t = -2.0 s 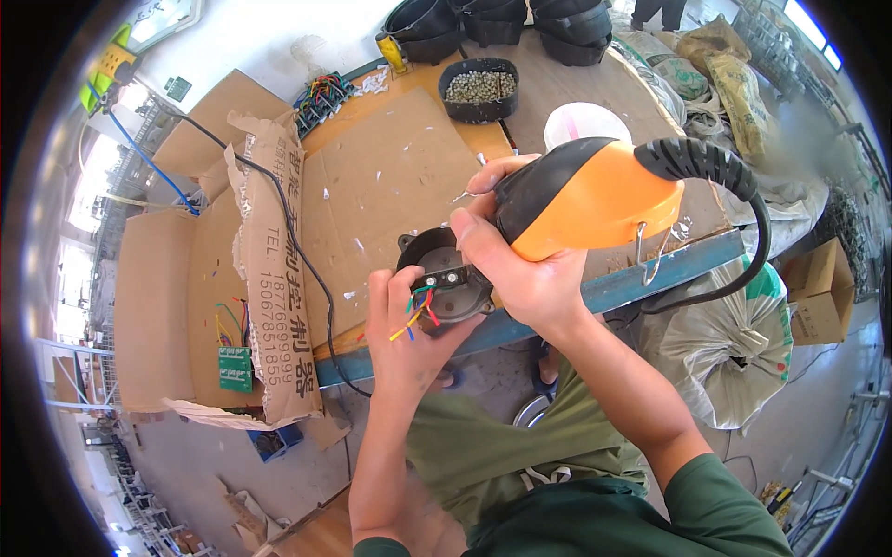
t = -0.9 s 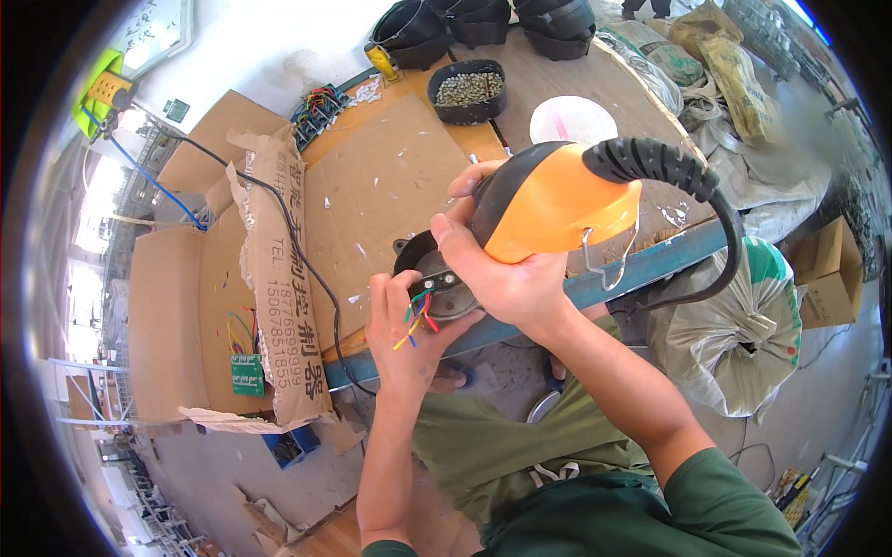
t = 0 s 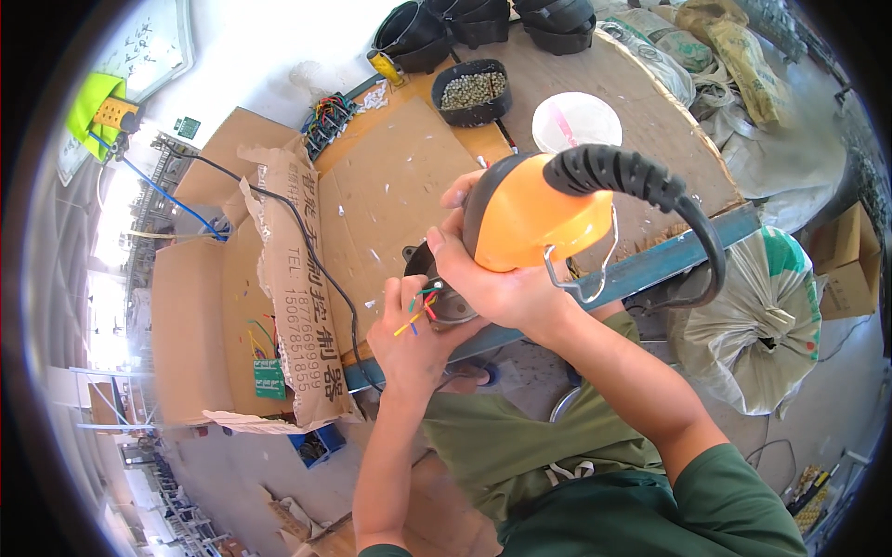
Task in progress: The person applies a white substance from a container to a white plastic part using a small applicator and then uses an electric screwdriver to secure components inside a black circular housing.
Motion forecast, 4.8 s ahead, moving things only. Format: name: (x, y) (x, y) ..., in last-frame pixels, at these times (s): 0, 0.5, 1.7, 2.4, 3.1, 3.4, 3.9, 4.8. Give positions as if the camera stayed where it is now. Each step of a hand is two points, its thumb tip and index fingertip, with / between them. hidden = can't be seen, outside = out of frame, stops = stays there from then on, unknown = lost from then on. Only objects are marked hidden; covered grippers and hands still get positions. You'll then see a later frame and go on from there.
orange and black electric screwdriver: (530, 216) (534, 212) (541, 236) (518, 203) (526, 221) (524, 215) (517, 219) (533, 256)
black circular housing with colored wires: (443, 285) (444, 283) (440, 278) (445, 278) (446, 277) (446, 277) (447, 277) (427, 272)
left hand: (482, 313)/(424, 289) (477, 315)/(424, 278) (431, 296)/(430, 286) (433, 289)/(430, 277) (433, 285)/(427, 276) (433, 288)/(426, 276) (434, 291)/(431, 277) (437, 295)/(433, 283)
right hand: (445, 237)/(457, 202) (447, 232)/(460, 199) (440, 249)/(452, 213) (433, 246)/(436, 207) (441, 249)/(436, 223) (439, 246)/(436, 211) (434, 255)/(427, 213) (417, 284)/(408, 226)

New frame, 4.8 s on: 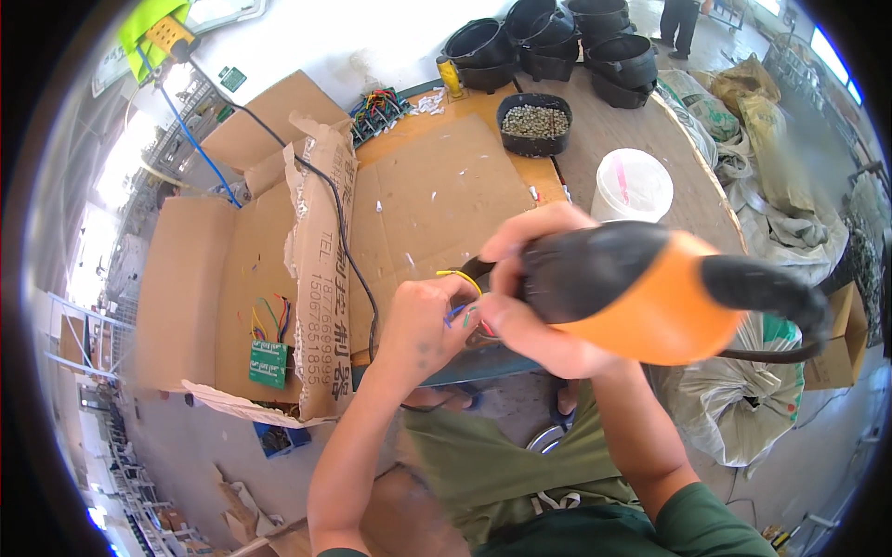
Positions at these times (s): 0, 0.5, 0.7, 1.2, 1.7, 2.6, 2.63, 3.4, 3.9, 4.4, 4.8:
orange and black electric screwdriver: (620, 290) (710, 386) (696, 416) (695, 492) (692, 485) (679, 362) (668, 357) (619, 353) (521, 314) (478, 259) (456, 277)
black circular housing with colored wires: (478, 285) (498, 297) (498, 297) (498, 297) (498, 297) (498, 297) (498, 297) (497, 297) (461, 295) (487, 323) (492, 315)
left hand: (478, 309)/(475, 297) (449, 411)/(449, 403) (480, 423)/(482, 405) (498, 444)/(521, 413) (495, 443)/(527, 420) (516, 360)/(449, 283) (519, 356)/(455, 278) (512, 337)/(479, 294) (515, 322)/(487, 285) (527, 316)/(489, 276) (519, 313)/(489, 275)
right hand: (500, 294)/(513, 237) (680, 388)/(698, 331) (657, 423)/(680, 371) (662, 494)/(699, 445) (676, 494)/(700, 439) (641, 351)/(666, 292) (618, 349)/(648, 287) (523, 335)/(554, 297) (441, 321)/(448, 287) (425, 296)/(426, 273) (413, 317)/(410, 268)

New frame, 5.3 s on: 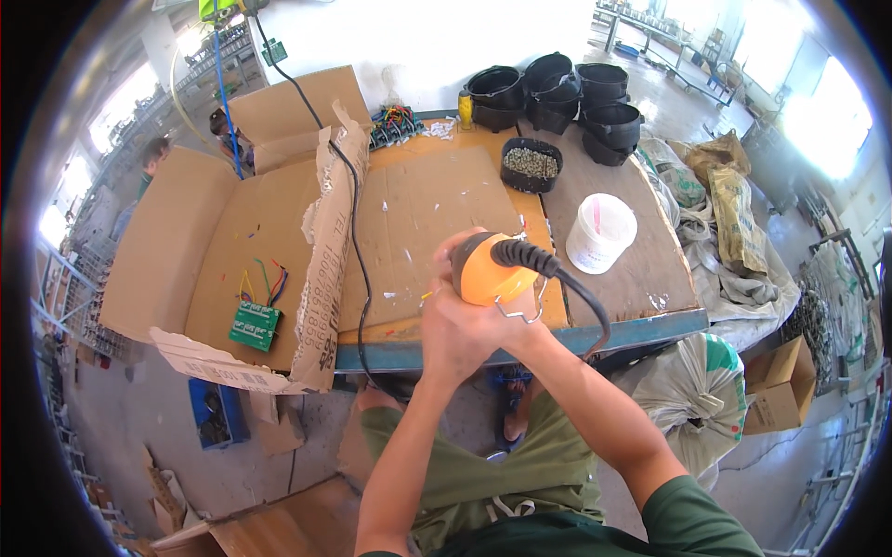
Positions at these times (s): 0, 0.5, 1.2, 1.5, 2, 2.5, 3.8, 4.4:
orange and black electric screwdriver: (491, 270) (586, 258) (577, 234) (565, 233) (684, 299) (637, 286) hidden hidden
black circular housing with colored wires: (481, 304) (488, 296) (492, 294) (498, 292) (322, 438) outside hidden hidden
left hand: (501, 310)/(478, 278) (506, 323)/(472, 291) (508, 323)/(475, 289) (513, 319)/(483, 280) (364, 449)/(294, 429) outside (224, 522)/(242, 545) (190, 503)/(198, 507)
right hand: (436, 295)/(439, 261) (508, 267)/(519, 236) (514, 251)/(522, 222) (511, 248)/(520, 220) (716, 280)/(687, 267) (648, 256)/(629, 288) (147, 372)/(152, 355) (94, 392)/(101, 384)

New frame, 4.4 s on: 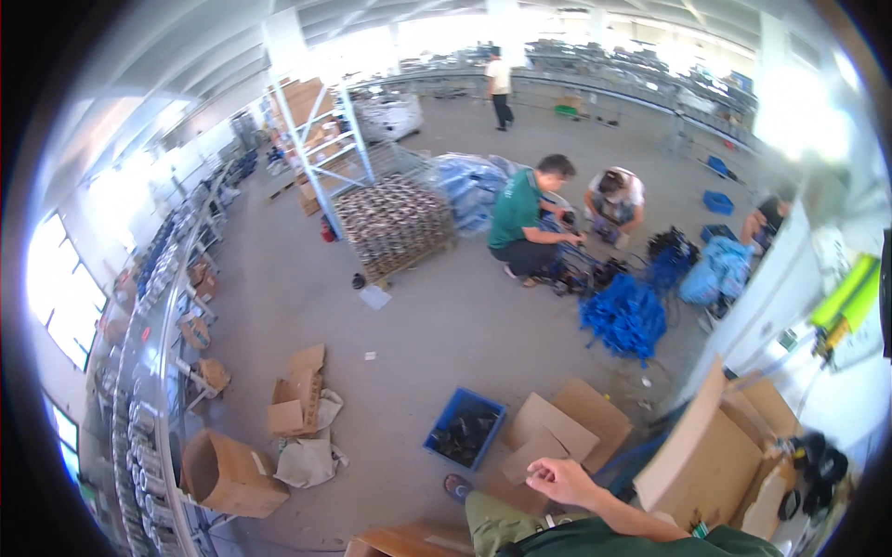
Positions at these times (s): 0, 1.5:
left hand: (431, 520)/(429, 520) (334, 273)/(333, 274)
right hand: (528, 482)/(531, 471) (455, 189)/(457, 193)

